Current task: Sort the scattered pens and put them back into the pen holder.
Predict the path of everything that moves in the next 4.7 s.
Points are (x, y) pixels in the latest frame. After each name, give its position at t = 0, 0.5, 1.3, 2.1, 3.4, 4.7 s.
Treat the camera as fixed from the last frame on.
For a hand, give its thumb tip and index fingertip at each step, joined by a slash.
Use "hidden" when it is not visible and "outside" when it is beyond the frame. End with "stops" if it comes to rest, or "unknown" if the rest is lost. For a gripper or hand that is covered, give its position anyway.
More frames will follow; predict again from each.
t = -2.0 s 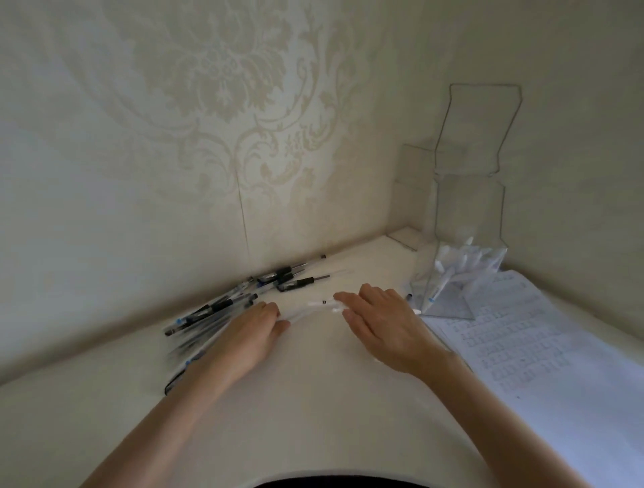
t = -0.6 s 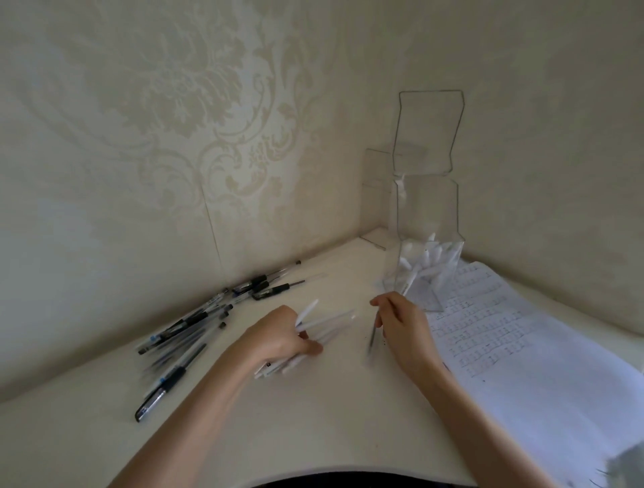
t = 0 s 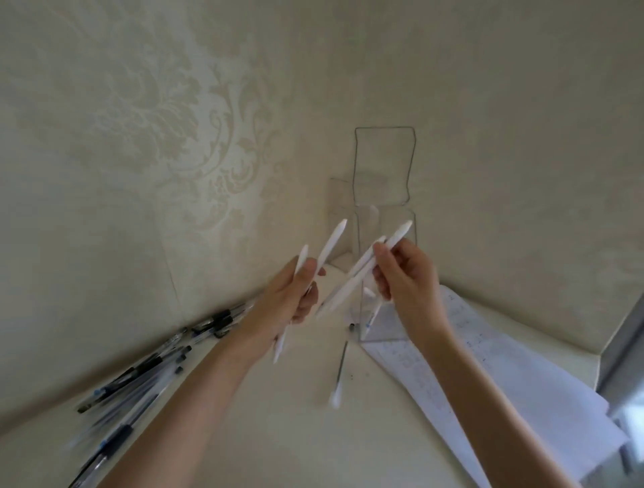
clear lidded pen holder: (382, 282) (382, 282) (387, 281) (319, 280) stops
bunch of white pens: (307, 280) (381, 191) hidden hidden hidden hidden
bunch of white pens: (366, 266) (417, 244) hidden hidden hidden hidden
white pen: hidden hidden hidden hidden (96, 381) (179, 383)
black gel pen: (121, 435) (121, 435) (121, 435) (120, 436) (190, 426) (187, 406)
left hand: (315, 256)/(321, 277) (396, 184)/(396, 177) (376, 311)/(352, 269) (158, 371)/(154, 355) (101, 384)/(95, 395) (193, 401)/(172, 405)
right hand: (378, 244)/(379, 269) (405, 234)/(417, 249) (404, 247)/(403, 233) (311, 275)/(313, 262) (209, 338)/(192, 323) (258, 350)/(246, 356)

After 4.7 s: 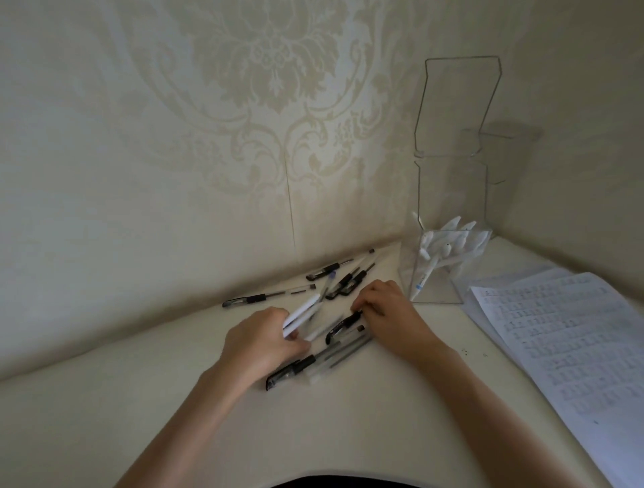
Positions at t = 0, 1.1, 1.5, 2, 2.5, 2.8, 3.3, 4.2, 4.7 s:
clear lidded pen holder: (447, 241) (447, 241) (447, 241) (447, 241) (447, 241) (450, 238) (447, 228) (442, 212) (485, 193)
clear lidded pen holder: (493, 181) (493, 181) (493, 181) (493, 181) (493, 181) (493, 181) (493, 181) (517, 187) (564, 214)
white pen: (294, 317) (392, 229) (438, 166) (435, 195) hidden hidden hidden hidden hidden
bunch of white pens: (305, 317) (442, 235) (472, 200) (461, 210) hidden hidden hidden hidden hidden
left hand: (305, 335)/(287, 334) (401, 217)/(416, 243) (449, 156)/(437, 169) (438, 169)/(429, 172) (441, 253)/(402, 199) (444, 255)/(415, 203) (436, 238)/(411, 201) (454, 229)/(426, 202) (493, 213)/(464, 194)
right hand: (363, 304)/(350, 307) (463, 201)/(461, 224) (468, 175)/(484, 195) (488, 179)/(488, 177) (528, 82)/(490, 106) (548, 116)/(505, 112) (499, 191)/(528, 182) (512, 182)/(568, 156) (564, 214)/(620, 183)

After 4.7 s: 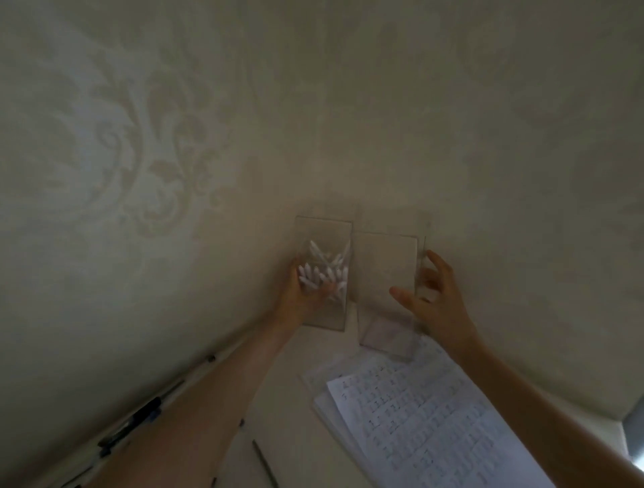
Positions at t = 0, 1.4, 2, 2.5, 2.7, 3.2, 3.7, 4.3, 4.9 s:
clear lidded pen holder: (323, 272) (328, 257) stops
clear lidded pen holder: (391, 287) (319, 326) (270, 360) (264, 368) (264, 355) stops
clear pen with black end: (264, 463) (264, 463) (264, 463) (264, 463) (264, 463) (264, 463) (250, 452) (293, 288) (287, 362)
pair of clear pens: outside outside outside outside outside outside outside (169, 300) (251, 400)
left hand: (336, 287)/(309, 268) (307, 369)/(299, 313) (253, 409)/(225, 348) (275, 411)/(237, 344) (273, 415)/(236, 344) (215, 455)/(203, 388) outside (191, 292)/(179, 322) (136, 398)/(135, 402)
right hand: (391, 288)/(425, 250) (311, 340)/(351, 276) (266, 387)/(294, 320) (289, 345)/(306, 283) (277, 250)/(300, 206) (266, 361)/(257, 328) (249, 470)/(257, 461) (284, 298)/(286, 311) (236, 404)/(228, 405)

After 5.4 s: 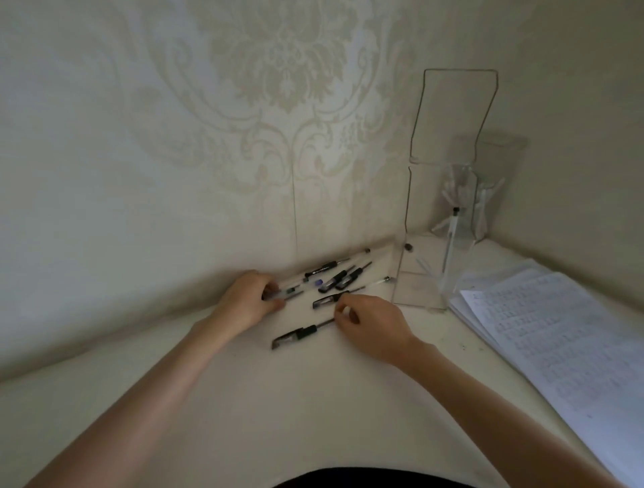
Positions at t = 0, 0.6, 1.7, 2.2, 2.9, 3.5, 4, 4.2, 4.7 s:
black gel pen: (314, 328) (339, 319) hidden (444, 265) (444, 265) hidden hidden hidden hidden
clear pen with blue end: (266, 313) (266, 313) (266, 313) (258, 322) (248, 334) (340, 185) (424, 240) hidden hidden
pair of black gel pens: (346, 278) (346, 278) (346, 278) (341, 285) (342, 314) (420, 200) hidden hidden hidden
pair of black gel pens: (332, 266) (332, 266) (332, 266) (332, 266) (332, 266) (332, 266) (332, 266) (332, 266) (313, 297)
left hand: (284, 300)/(276, 288) (272, 294)/(269, 290) (360, 226)/(355, 225) (327, 282)/(339, 266) (268, 326)/(253, 325) (334, 166)/(336, 178) (403, 177)/(392, 191) (340, 243)/(323, 246) (323, 294)/(307, 297)
right hand: (337, 306)/(337, 309) (333, 288)/(344, 284) (438, 224)/(429, 227) (353, 291)/(339, 262) (334, 295)/(357, 300) (416, 185)/(425, 198) (468, 177)/(478, 168) (419, 233)/(416, 237) (363, 289)/(364, 295)

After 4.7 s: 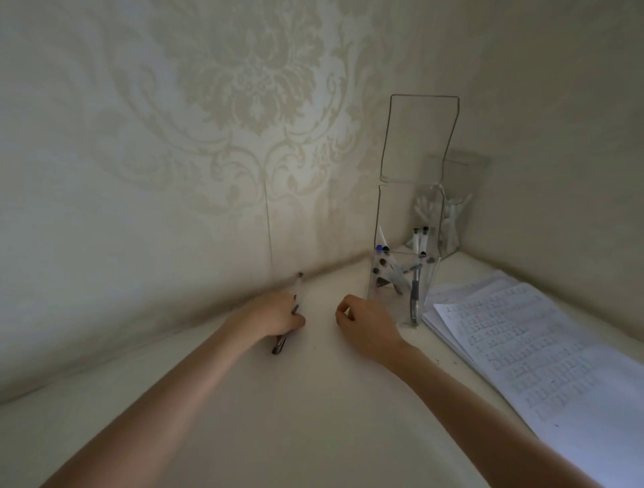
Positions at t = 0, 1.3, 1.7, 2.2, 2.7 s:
clear lidded pen holder: (404, 257) (402, 257) (404, 257) (404, 257) (414, 223)
left hand: (299, 313)/(283, 317) (404, 289)/(385, 240) (402, 286)/(383, 240) (399, 283)/(385, 243) (389, 250)/(382, 234)
right hand: (339, 307)/(341, 313) (469, 154)/(452, 153) (467, 202)/(452, 181) (411, 257)/(419, 236) (416, 249)/(438, 222)

